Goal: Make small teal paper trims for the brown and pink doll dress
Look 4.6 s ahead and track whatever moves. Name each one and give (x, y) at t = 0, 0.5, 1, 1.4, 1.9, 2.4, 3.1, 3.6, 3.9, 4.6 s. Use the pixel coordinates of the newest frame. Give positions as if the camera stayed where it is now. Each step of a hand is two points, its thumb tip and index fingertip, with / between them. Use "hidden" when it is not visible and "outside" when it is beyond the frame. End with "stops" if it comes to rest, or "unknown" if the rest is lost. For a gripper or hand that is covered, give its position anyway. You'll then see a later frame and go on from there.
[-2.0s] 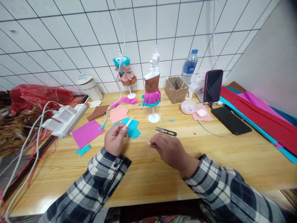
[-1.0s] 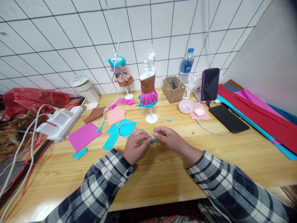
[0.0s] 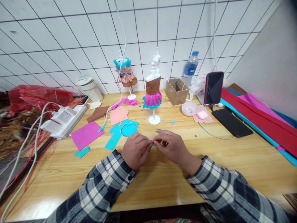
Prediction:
small white tape strip: (153, 142) (152, 143) (159, 137) (179, 105) hidden hidden hidden hidden hidden hidden
left hand: (151, 145)/(153, 145) (152, 144)/(152, 148) (151, 146)/(153, 149) (151, 145)/(153, 149) (147, 146)/(149, 150) (145, 144)/(149, 146) (145, 144)/(148, 148) (147, 140)/(150, 140) (148, 141)/(151, 138) (147, 144)/(150, 144)
right hand: (155, 142)/(154, 144) (153, 142)/(154, 144) (159, 134)/(164, 136) (177, 99)/(176, 96) (182, 85)/(179, 81) (162, 119)/(158, 118) (149, 141)/(147, 142) (151, 138)/(148, 138) (150, 138)/(146, 138) (149, 140)/(147, 140)

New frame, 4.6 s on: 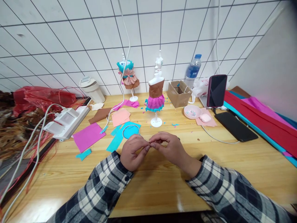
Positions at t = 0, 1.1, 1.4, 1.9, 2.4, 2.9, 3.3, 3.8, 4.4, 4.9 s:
small teal paper bow: (157, 146) (157, 146) (157, 146) (157, 146) (158, 146) (156, 147) (154, 147) (157, 146) (158, 152) (158, 151)
left hand: (150, 147)/(152, 148) (152, 146)/(154, 146) (152, 145)/(152, 143) (151, 143)/(151, 140) (153, 143)/(153, 142) (155, 144)/(154, 149) (153, 146)/(153, 149) (153, 147)/(154, 146) (150, 153)/(154, 153) (152, 153)/(157, 155)
right hand: (151, 144)/(149, 143) (156, 142)/(152, 143) (156, 142)/(153, 144) (165, 137)/(160, 125) (162, 144)/(160, 122) (161, 146)/(162, 121) (159, 148)/(157, 145) (161, 145)/(161, 139) (162, 151)/(159, 150) (162, 151)/(159, 152)

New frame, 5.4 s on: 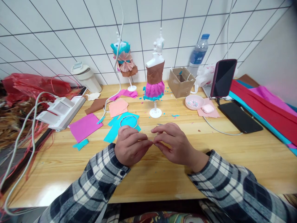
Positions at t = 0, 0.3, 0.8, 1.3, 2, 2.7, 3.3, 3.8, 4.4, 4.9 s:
small teal paper bow: (155, 144) (155, 146) (155, 148) (150, 138) (151, 132) (153, 134) (146, 129) (142, 125) (146, 127) (147, 127)
black thread snips: (160, 125) (160, 125) (160, 125) (160, 125) (160, 125) (160, 125) (164, 128) (151, 131) stops
left hand: (150, 142)/(152, 144) (148, 143)/(152, 146) (144, 148)/(153, 155) (144, 138)/(147, 137) (151, 137)/(150, 131) (150, 133)/(150, 134) (145, 130)/(144, 133) (141, 126)/(142, 130) (145, 129)/(145, 132) (146, 129)/(146, 132)
right hand: (158, 142)/(155, 143) (154, 143)/(153, 140) (155, 151)/(159, 143) (155, 143)/(153, 138) (154, 132)/(155, 133) (157, 132)/(157, 134) (167, 128)/(167, 126) (153, 137)/(151, 135) (151, 137)/(149, 139) (151, 138)/(150, 140)

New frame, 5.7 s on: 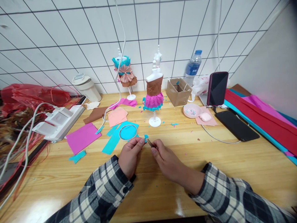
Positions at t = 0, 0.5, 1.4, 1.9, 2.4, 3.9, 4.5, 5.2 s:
small teal paper bow: (146, 138) (146, 140) (147, 140) (147, 141) (149, 143) (154, 150) (151, 147) (152, 144)
black thread snips: (151, 144) (152, 145) (152, 146) (152, 147) (166, 140) (173, 139) stops
left hand: (144, 140)/(145, 143) (145, 141)/(146, 143) (146, 142)/(147, 144) (146, 142)/(146, 144) (147, 143)/(146, 146) (155, 151)/(153, 153) (153, 150)/(151, 151) (154, 147)/(151, 150)
right hand: (152, 150)/(151, 151) (152, 150)/(151, 149) (152, 150)/(150, 150) (151, 151)/(151, 151) (167, 141)/(166, 137) (154, 147)/(155, 147) (155, 148)/(154, 149) (154, 144)/(155, 145)

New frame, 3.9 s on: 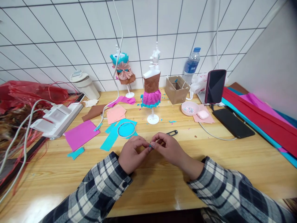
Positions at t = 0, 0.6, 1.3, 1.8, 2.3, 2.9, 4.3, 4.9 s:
small teal paper bow: (150, 146) (148, 143) (148, 140) (167, 119) (161, 126) (163, 117) (163, 133) (163, 133)
left hand: (152, 147)/(150, 150) (150, 146)/(148, 148) (151, 143)/(148, 146) (154, 117)/(148, 112) (151, 117)/(151, 116) (147, 112)/(152, 113) (150, 101)/(150, 82) (157, 101)/(154, 86)
right hand: (151, 144)/(152, 143) (152, 144)/(151, 145) (151, 141)/(152, 141) (172, 119)/(171, 121) (164, 126)/(164, 127) (165, 116)/(164, 116) (162, 108)/(161, 110) (162, 106)/(163, 109)

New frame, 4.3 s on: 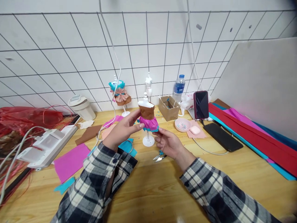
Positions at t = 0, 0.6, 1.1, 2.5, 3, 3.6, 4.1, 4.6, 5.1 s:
left hand: (146, 125)/(145, 107) (153, 123)/(149, 110) (153, 128)/(149, 112) (155, 124)/(150, 113) stops
right hand: (158, 128)/(157, 129) (157, 127)/(159, 129) (158, 127)/(158, 129) (157, 129)/(158, 128) (159, 127)/(159, 126) (159, 127)/(160, 129) (172, 137)/(171, 137) (166, 145)/(163, 147) (165, 152)/(160, 153)

